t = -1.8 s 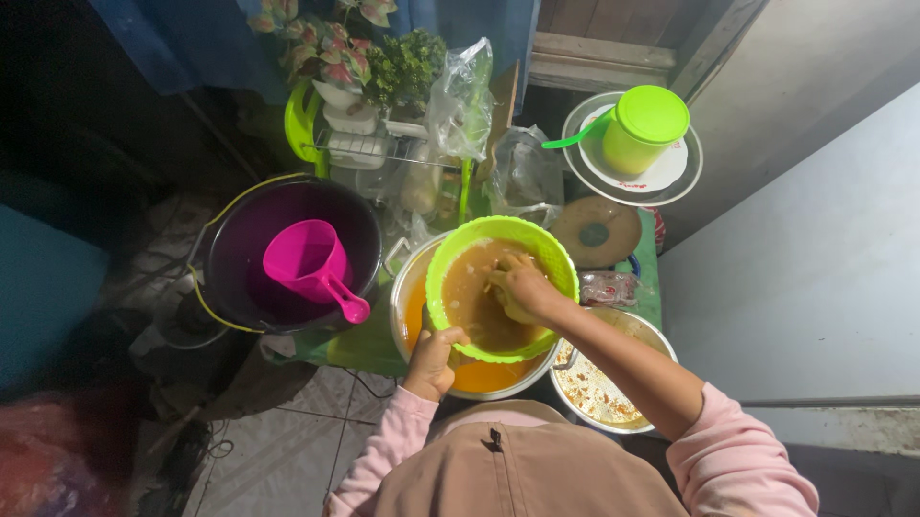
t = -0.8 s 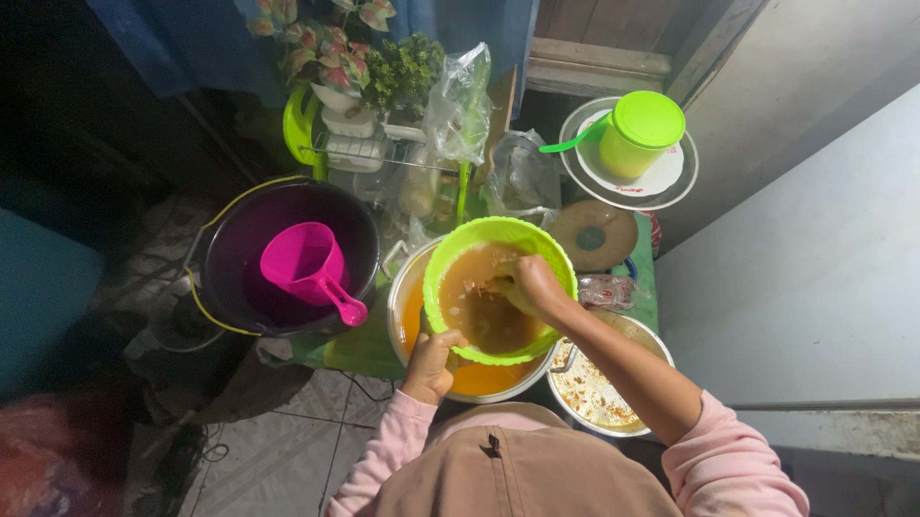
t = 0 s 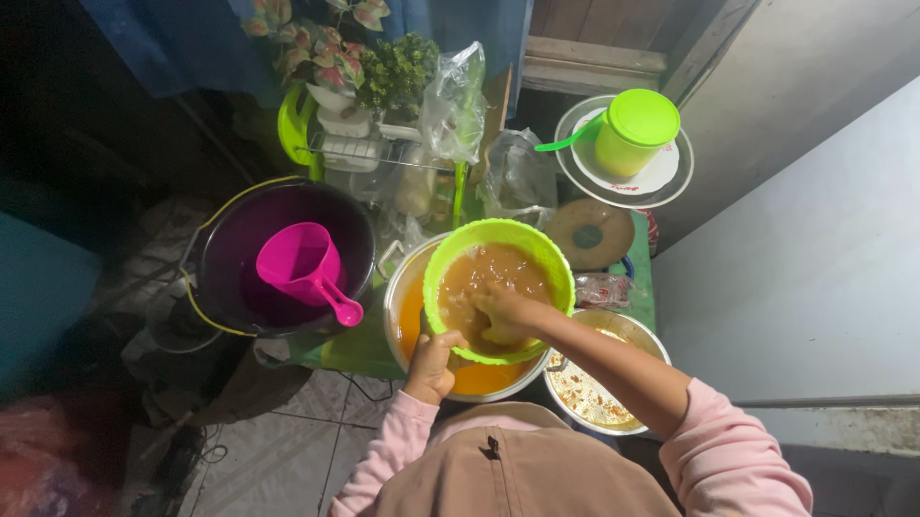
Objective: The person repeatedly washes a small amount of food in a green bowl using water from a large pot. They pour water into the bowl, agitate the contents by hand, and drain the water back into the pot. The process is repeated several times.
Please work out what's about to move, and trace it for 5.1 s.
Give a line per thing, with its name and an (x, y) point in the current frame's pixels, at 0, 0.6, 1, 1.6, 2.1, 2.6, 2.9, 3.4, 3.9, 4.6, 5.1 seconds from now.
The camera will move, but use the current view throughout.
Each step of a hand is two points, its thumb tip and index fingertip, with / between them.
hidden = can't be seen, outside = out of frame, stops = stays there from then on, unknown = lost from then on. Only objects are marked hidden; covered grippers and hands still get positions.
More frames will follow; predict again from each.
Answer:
orange-brown food pieces: (481, 286) (477, 285) (491, 281) (490, 278) (504, 283) (492, 277) (501, 281) (494, 274) (502, 275) (495, 275) (507, 278)
right hand: (488, 336)/(470, 300) (498, 253)/(467, 272) (519, 243)/(482, 256) (504, 276)/(489, 265) (504, 272)/(498, 272) (502, 279)/(486, 269) (502, 278)/(488, 270) (506, 288)/(486, 264) (503, 276)/(492, 265) (505, 285)/(490, 264) (501, 273)/(501, 279)

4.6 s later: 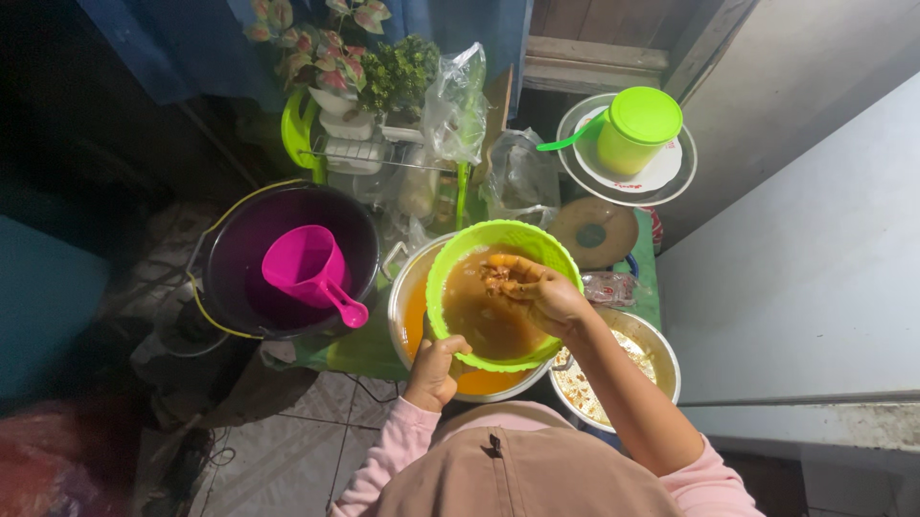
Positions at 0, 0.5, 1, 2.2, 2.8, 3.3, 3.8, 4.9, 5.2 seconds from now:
right hand: (509, 285)/(494, 264) (505, 273)/(506, 279) (511, 273)/(498, 263) (502, 301)/(501, 268) (483, 324)/(471, 277) (490, 342)/(479, 326) (503, 259)/(476, 266) (507, 266)/(502, 281) (502, 267)/(491, 265)

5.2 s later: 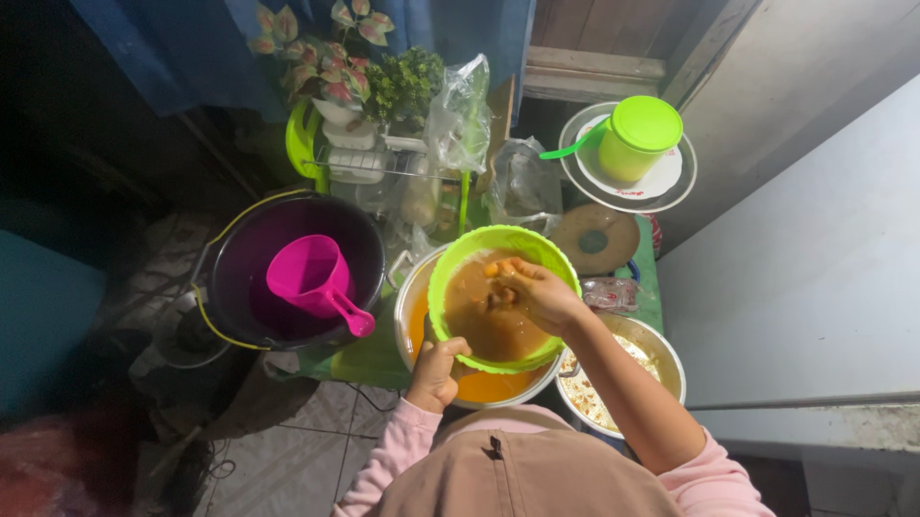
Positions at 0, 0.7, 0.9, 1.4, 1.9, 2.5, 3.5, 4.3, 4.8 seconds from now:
orange-brown food pieces: (500, 281) (510, 278) (510, 274) (512, 272) (519, 269) (515, 279) hidden (480, 301) (501, 278)
right hand: (500, 273)/(489, 271) (509, 273)/(499, 275) (505, 274)/(497, 268) (509, 273)/(499, 259) (508, 269)/(501, 261) (510, 279)/(504, 269) (497, 337)/(479, 299) (485, 281)/(472, 287) (499, 277)/(488, 272)

